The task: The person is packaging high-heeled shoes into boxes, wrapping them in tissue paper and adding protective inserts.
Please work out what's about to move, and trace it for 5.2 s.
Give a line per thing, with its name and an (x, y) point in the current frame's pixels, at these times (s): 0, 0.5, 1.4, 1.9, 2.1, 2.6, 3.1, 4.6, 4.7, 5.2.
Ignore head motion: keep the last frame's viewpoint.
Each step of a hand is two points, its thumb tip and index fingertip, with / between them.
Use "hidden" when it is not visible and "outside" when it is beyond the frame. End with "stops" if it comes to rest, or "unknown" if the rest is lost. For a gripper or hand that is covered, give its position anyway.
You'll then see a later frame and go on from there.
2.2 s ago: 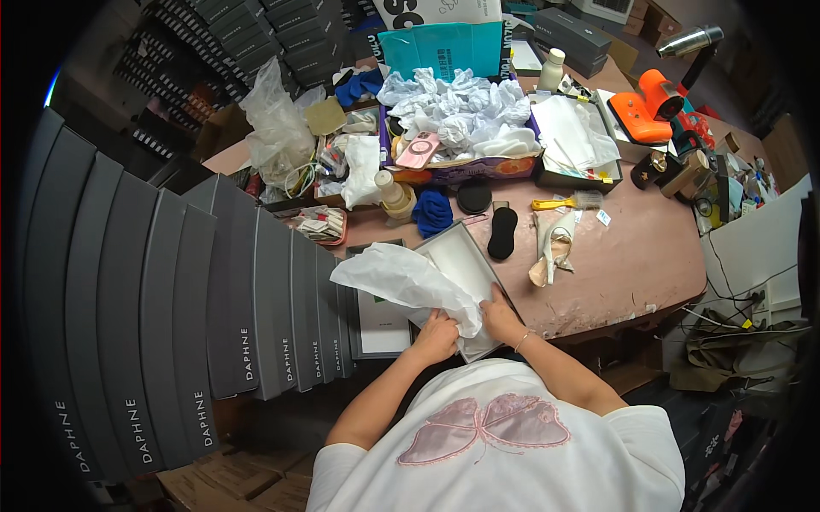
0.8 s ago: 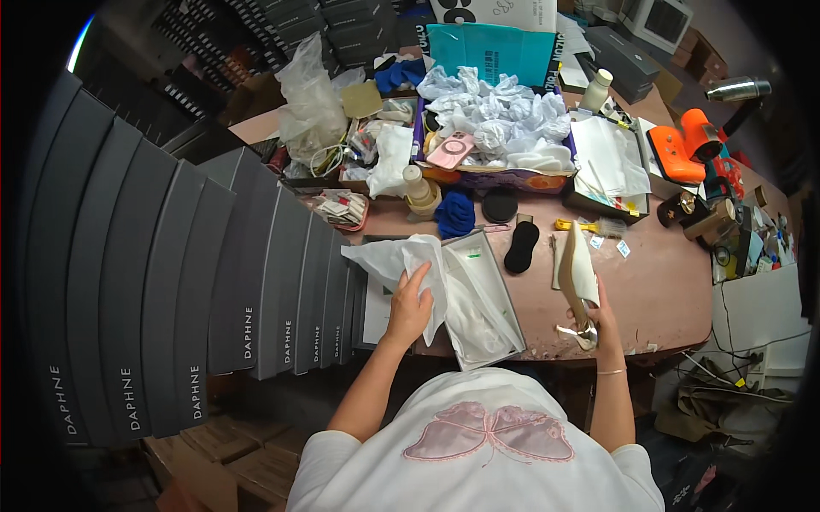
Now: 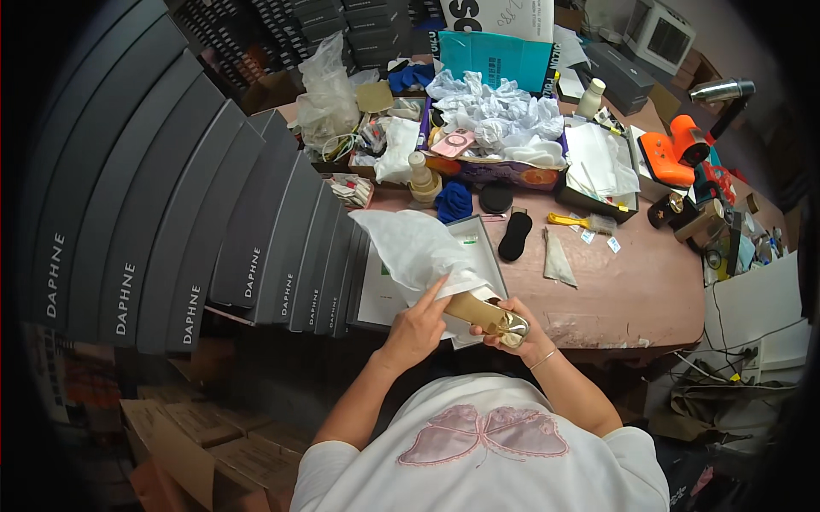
grey shoebox base: (473, 250) (473, 250) (473, 250) (473, 250) (473, 250) (496, 290) (461, 295) (652, 318) stops
grey DAPHNE shoebox lid: (384, 284) (384, 284) (384, 284) (384, 284) (385, 268) (448, 262) (462, 283) (673, 312) stops
white tissue shoe bag: (420, 253) (535, 308) (507, 300) (470, 275) (464, 273) hidden hidden hidden hidden hidden
left hand: (438, 320)/(446, 292) (557, 408)/(584, 396) (505, 298)/(487, 258) (462, 316)/(461, 299) (422, 309)/(411, 296) (417, 337)/(431, 329) (429, 297)/(433, 308) (531, 346)/(529, 329) (516, 336)/(513, 316) (447, 375)/(438, 357)
right hand: (502, 302)/(477, 302) (538, 304)/(516, 297) (522, 325)/(497, 311) (469, 280)/(480, 264) (474, 281)/(481, 255) (498, 285)/(501, 264) (483, 281)/(487, 288) (672, 283)/(683, 264) (655, 216)/(662, 182) unknown

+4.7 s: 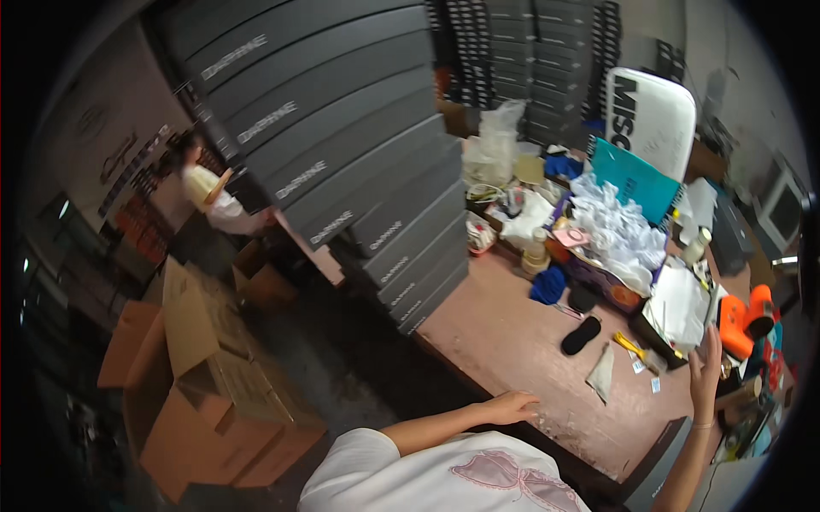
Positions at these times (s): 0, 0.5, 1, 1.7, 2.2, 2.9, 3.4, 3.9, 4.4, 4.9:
grey shoebox base: hidden (294, 114) (513, 258) (529, 355) (542, 324) stops
grey DAPHNE shoebox lid: hidden (313, 60) (529, 219) (518, 371) (536, 337) (475, 307) stops
white tissue shoe bag: hidden hidden hidden hidden hidden (546, 366) (516, 350) (507, 379) (501, 376) (511, 369)
left hand: (533, 414)/(540, 397) (461, 413)/(462, 396) (405, 278)/(453, 263) (498, 364)/(496, 363) (488, 334)/(489, 330) (521, 377)/(529, 365) (491, 330)/(517, 345) (500, 354)/(512, 357) (493, 348)/(509, 357) (493, 330)/(511, 341)
right hand: (692, 355)/(709, 326) (236, 97)/(193, 81) (559, 382)/(555, 388) (578, 348)/(586, 342) (554, 363)/(545, 364) (556, 374)/(565, 361) (536, 361)/(532, 355) (523, 357)/(525, 357) (533, 377)/(531, 366) (490, 396)/(502, 376)

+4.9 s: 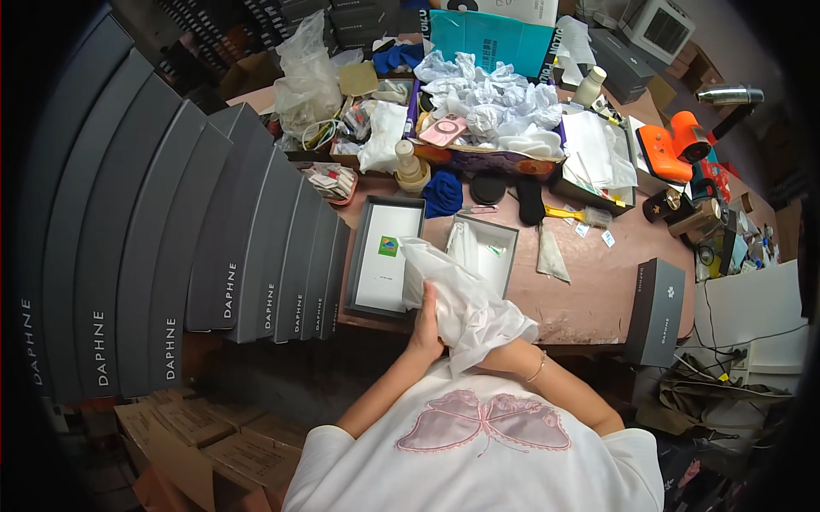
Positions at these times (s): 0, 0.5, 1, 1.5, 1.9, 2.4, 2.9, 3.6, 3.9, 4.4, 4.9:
white tissue shoe bag: (464, 307) (362, 186) (377, 221) stops
cream slingback high-heeled shoe: hidden (484, 305) (448, 325) (434, 316) (437, 303) (446, 309) (436, 323) (440, 319) (440, 316) (447, 318) (444, 326)
crumpled white paper toe stuffing: hidden hidden hidden (436, 310) (496, 266) stops
left hand: (422, 283)/(446, 276) (306, 204)/(339, 190) (449, 298)/(468, 316) (445, 336)/(441, 311) (454, 343)/(431, 299) (437, 311)/(445, 295) (415, 263)/(416, 259) (426, 258)/(424, 245) (420, 260)/(418, 248) (434, 261)/(431, 244) (428, 265)/(426, 254)
right hand: (460, 352)/(459, 323) (516, 350)/(503, 317) (488, 329)/(470, 320) (447, 323)/(443, 304) (424, 308)/(433, 305) (422, 303)/(432, 300) (407, 305)/(425, 316) (414, 334)/(431, 310) (413, 315)/(425, 310) (449, 330)/(449, 297) (422, 299)/(430, 289)

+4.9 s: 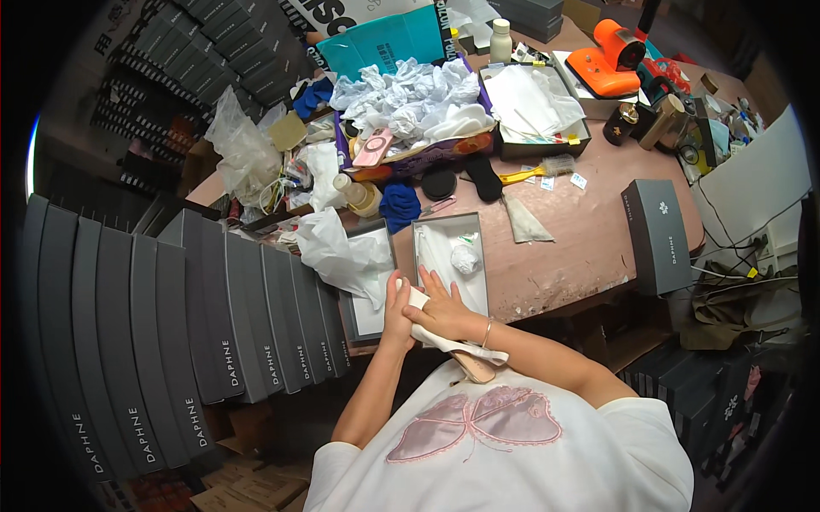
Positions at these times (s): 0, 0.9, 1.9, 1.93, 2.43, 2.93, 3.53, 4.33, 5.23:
cream slingback high-heeled shoe: (438, 330) (418, 319) (441, 323) (441, 323) (441, 316) (410, 286) (413, 297) (455, 293) (529, 242)
crumpled white paper toe stuffing: (465, 257) (465, 257) (443, 317) (443, 316) (438, 298) hidden hidden hidden (524, 239)
left hand: (401, 280)/(399, 269) (386, 307)/(413, 297) (424, 318)/(427, 303) (423, 317)/(428, 303) (414, 300)/(445, 292) (406, 278)/(439, 261) (421, 287)/(458, 267) (399, 306)/(426, 301) (432, 311)/(419, 296)
right hand: (403, 314)/(415, 299) (433, 297)/(419, 297) (453, 322)/(438, 309) (453, 321)/(439, 309) (435, 301)/(432, 258) (453, 345)/(444, 322) (447, 360)/(442, 350) (513, 273)/(501, 283) (547, 271)/(553, 250)

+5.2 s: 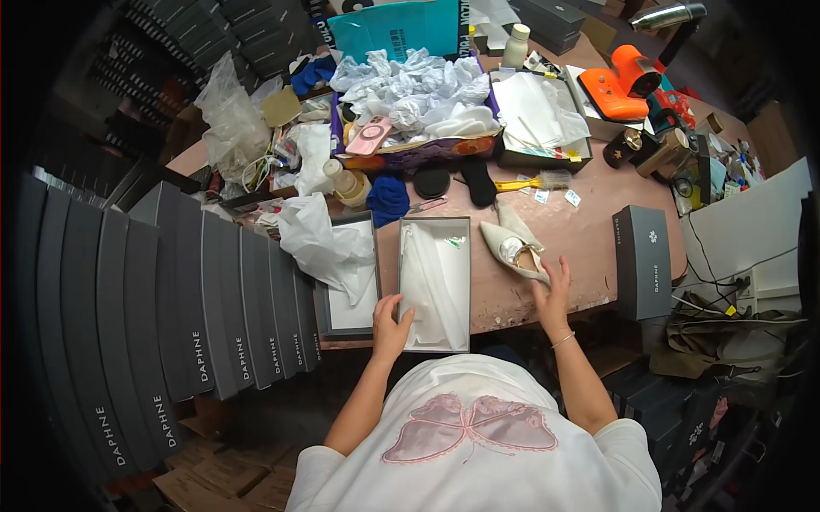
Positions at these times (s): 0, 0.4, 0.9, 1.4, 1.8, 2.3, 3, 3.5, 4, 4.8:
white tissue shoe bag: (422, 282) (424, 269) (398, 300) (387, 295) (407, 298) (415, 291) (443, 343) (441, 350) (398, 330) (269, 204)
left hand: (410, 311)/(398, 295) (405, 318)/(391, 295) (352, 290)/(361, 276) (357, 284)/(375, 270) (386, 300)/(391, 288) (401, 326)/(417, 317) (414, 343)/(419, 328) (387, 349)/(389, 345) (325, 307)/(348, 299) (267, 250)/(254, 234)
right hand: (531, 283)/(540, 263) (420, 305)/(426, 275) (411, 333)/(397, 312) (445, 312)/(444, 277) (441, 310)/(445, 270) (399, 367)/(391, 358) (491, 334)/(475, 309) (495, 342)/(480, 318) (484, 323)/(469, 311) (440, 292)/(441, 273)

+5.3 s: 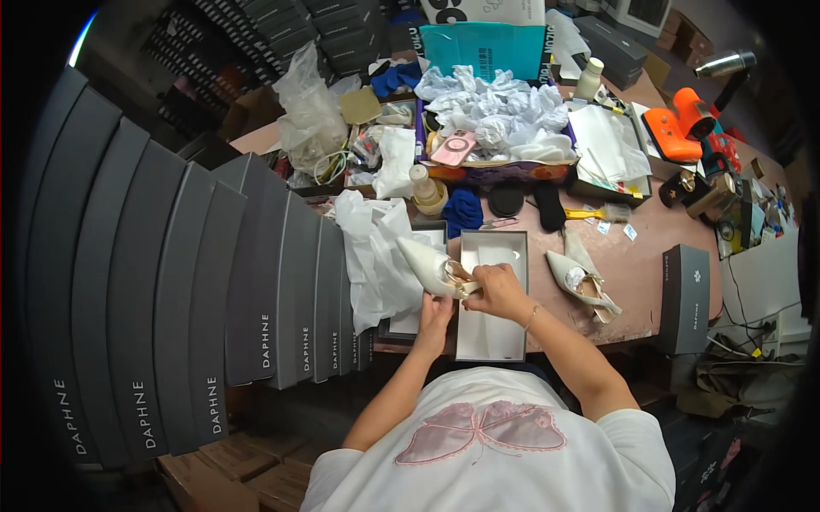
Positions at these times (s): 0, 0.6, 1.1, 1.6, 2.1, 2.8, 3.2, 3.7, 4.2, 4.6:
cream slingback high-heeled shoe: (438, 271) (480, 321) (462, 325) (480, 331) (480, 336) (497, 335) (490, 331) (486, 327) (485, 321) (467, 335)
crumpled white paper toe stuffing: (448, 273) (480, 306) (503, 259) (498, 254) stops
left hand: (448, 297)/(445, 279) (488, 353)/(475, 319) (472, 345)/(458, 323) (442, 295)/(460, 293) (439, 287)/(462, 293) (480, 275)/(496, 282) (472, 272)/(488, 276) (463, 278)/(481, 276) (470, 280)/(494, 286) (454, 305)/(466, 296)
right hand: (470, 306)/(478, 283) (483, 324)/(482, 298) (508, 302)/(509, 284) (453, 326)/(465, 314) (446, 311)/(458, 323) (485, 314)/(485, 308) (466, 313)/(475, 304) (480, 324)/(469, 310) (462, 338)/(475, 320) (508, 324)/(498, 315)

